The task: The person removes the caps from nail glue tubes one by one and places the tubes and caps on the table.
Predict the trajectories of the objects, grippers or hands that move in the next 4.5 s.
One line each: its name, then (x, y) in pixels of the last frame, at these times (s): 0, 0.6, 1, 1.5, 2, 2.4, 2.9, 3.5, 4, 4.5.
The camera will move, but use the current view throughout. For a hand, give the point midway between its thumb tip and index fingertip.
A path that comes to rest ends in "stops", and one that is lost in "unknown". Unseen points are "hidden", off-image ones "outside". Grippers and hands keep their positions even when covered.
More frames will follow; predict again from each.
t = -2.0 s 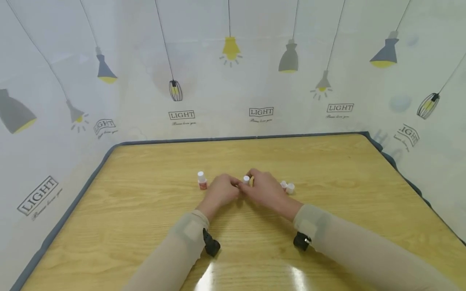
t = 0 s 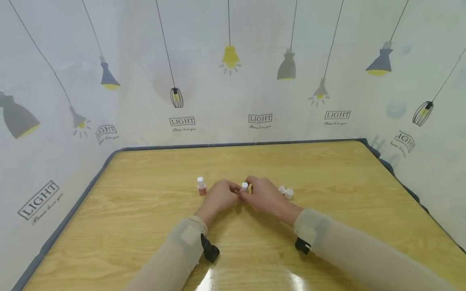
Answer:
white nail glue brush cap: (245, 187) (244, 190) (243, 190) (244, 188) (247, 184) (250, 180) (252, 178) (256, 174) (254, 178) (253, 187)
right hand: (242, 188) (242, 190) (241, 189) (243, 188) (243, 187) (246, 182) (248, 180) (255, 175) (249, 178) (250, 186)

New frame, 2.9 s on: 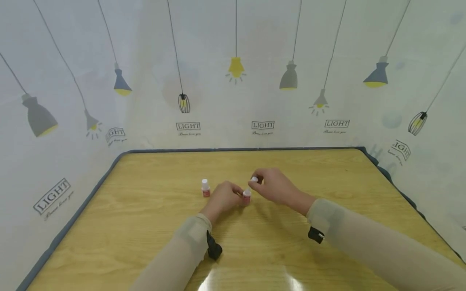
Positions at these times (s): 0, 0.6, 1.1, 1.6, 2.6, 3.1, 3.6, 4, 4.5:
white nail glue brush cap: (254, 180) (258, 177) (257, 180) (255, 189) (253, 194) stops
left hand: (248, 197) (247, 195) (246, 195) (246, 195) (245, 195) (237, 194) (203, 179) (203, 185) (211, 188)
right hand: (250, 182) (257, 178) (252, 180) (253, 189) (252, 187) (242, 166) (219, 163) (207, 169) (206, 175)

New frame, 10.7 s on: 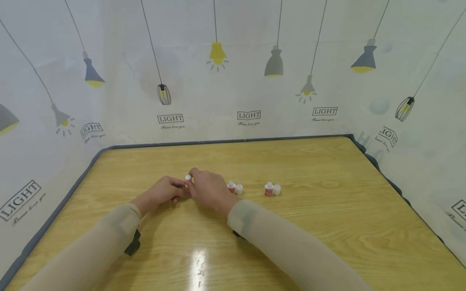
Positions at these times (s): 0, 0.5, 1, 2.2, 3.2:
white nail glue brush cap: (188, 178) (189, 177) (188, 175) (193, 178) (199, 190)
right hand: (191, 178) (192, 177) (190, 177) (194, 175) (200, 190)

